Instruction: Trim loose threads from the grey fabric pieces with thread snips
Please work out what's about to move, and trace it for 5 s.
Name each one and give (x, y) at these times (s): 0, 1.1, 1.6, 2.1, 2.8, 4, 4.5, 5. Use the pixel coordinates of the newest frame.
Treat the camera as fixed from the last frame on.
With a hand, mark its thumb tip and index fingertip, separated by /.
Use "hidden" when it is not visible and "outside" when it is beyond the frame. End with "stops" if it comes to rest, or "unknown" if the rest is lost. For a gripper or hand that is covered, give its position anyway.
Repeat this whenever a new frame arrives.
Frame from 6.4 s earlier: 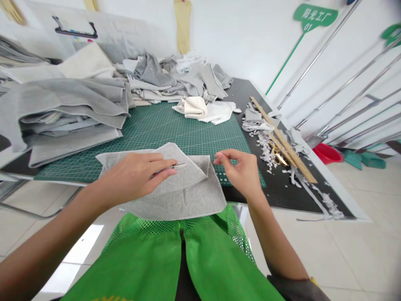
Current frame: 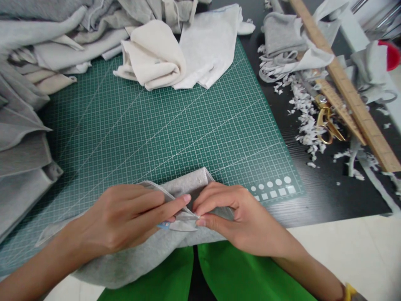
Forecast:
grey hemmed fabric piece: (154, 238) (152, 237) (150, 239) (149, 241) (146, 244) (160, 271) (156, 280) (155, 284)
blue-handled thread snips: hidden (168, 211) (169, 215) (167, 215) (149, 202) (149, 236) (166, 226) (167, 231)
right hand: (194, 221)/(192, 226) (193, 225)/(195, 221) (193, 223)/(196, 220) (192, 226)/(195, 223) (192, 226)/(197, 225) (197, 232)/(199, 234) (202, 244)/(201, 251) (203, 247)/(202, 254)

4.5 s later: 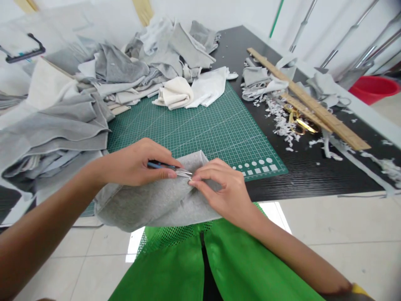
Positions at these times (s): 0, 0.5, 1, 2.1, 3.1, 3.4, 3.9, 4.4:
left hand: (175, 177)/(185, 172) (176, 179)/(184, 176) (176, 180)/(183, 177) (179, 185)/(183, 181) (179, 184)/(183, 184) (180, 184)/(182, 185) (178, 184)/(182, 184) (176, 180)/(178, 181)
right hand: (192, 180)/(191, 185) (193, 182)/(192, 186) (192, 184)/(191, 188) (194, 186)/(192, 192) (192, 189)/(193, 194) (193, 190)/(193, 195) (191, 189)/(193, 193) (192, 188)/(195, 191)

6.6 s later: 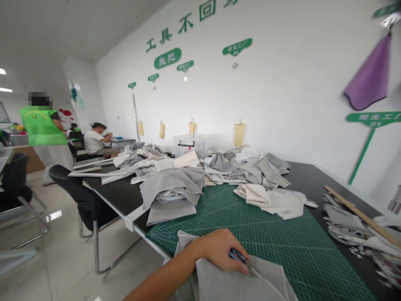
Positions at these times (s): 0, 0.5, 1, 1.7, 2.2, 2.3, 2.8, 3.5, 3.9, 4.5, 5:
grey hemmed fabric piece: (235, 283) (232, 282) (229, 282) (231, 299) (230, 298) (229, 298) (232, 300) outside outside (246, 242) (247, 241)
blue-handled thread snips: (240, 258) (240, 257) (241, 256) (235, 246) (217, 234) (216, 234) (212, 251) (221, 253) (225, 242) (240, 212) (235, 213)

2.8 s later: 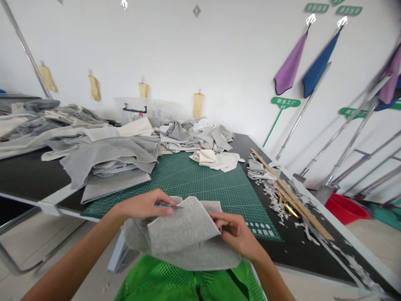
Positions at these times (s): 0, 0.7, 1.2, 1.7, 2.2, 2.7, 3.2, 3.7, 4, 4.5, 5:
grey hemmed fabric piece: (182, 232) (183, 244) (183, 237) (197, 193) stops
blue-handled thread snips: (165, 205) (175, 205) (179, 196) (194, 172) (189, 173) stops
left hand: (174, 211)/(178, 212) (179, 212)/(181, 204) (174, 197)/(180, 198) (195, 176)/(195, 170) (189, 176)/(194, 170) stops
right hand: (218, 233)/(208, 215) (206, 252)/(200, 223) (210, 221)/(209, 202) (218, 179)/(216, 173) (220, 202)/(213, 192) (230, 207)/(215, 203) (224, 202)/(214, 199) (226, 197)/(218, 197) (227, 197)/(220, 196) (227, 196)/(222, 194) (228, 197)/(222, 198)

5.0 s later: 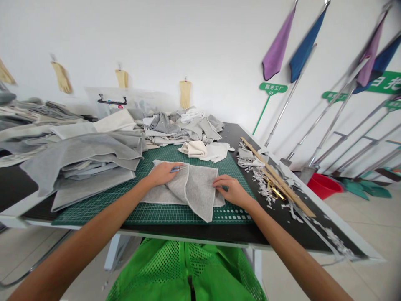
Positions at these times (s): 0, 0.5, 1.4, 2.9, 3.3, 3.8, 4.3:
grey hemmed fabric piece: (185, 186) (185, 186) (186, 186) (170, 192) (207, 192) (204, 192) (224, 180)
blue-handled thread snips: (176, 170) (176, 169) (175, 166) (194, 195) (207, 204) (206, 215) (226, 164)
left hand: (178, 171)/(183, 164) (179, 171)/(184, 164) (181, 164)/(185, 163) (202, 197)/(194, 183) (215, 203)/(213, 196) (209, 216)/(212, 203) (229, 165)/(233, 164)
right hand: (217, 187)/(212, 188) (223, 186)/(213, 188) (225, 189)/(220, 187) (211, 198)/(208, 196) (235, 176)/(234, 174) (232, 179)/(228, 179) (235, 173)/(228, 177)

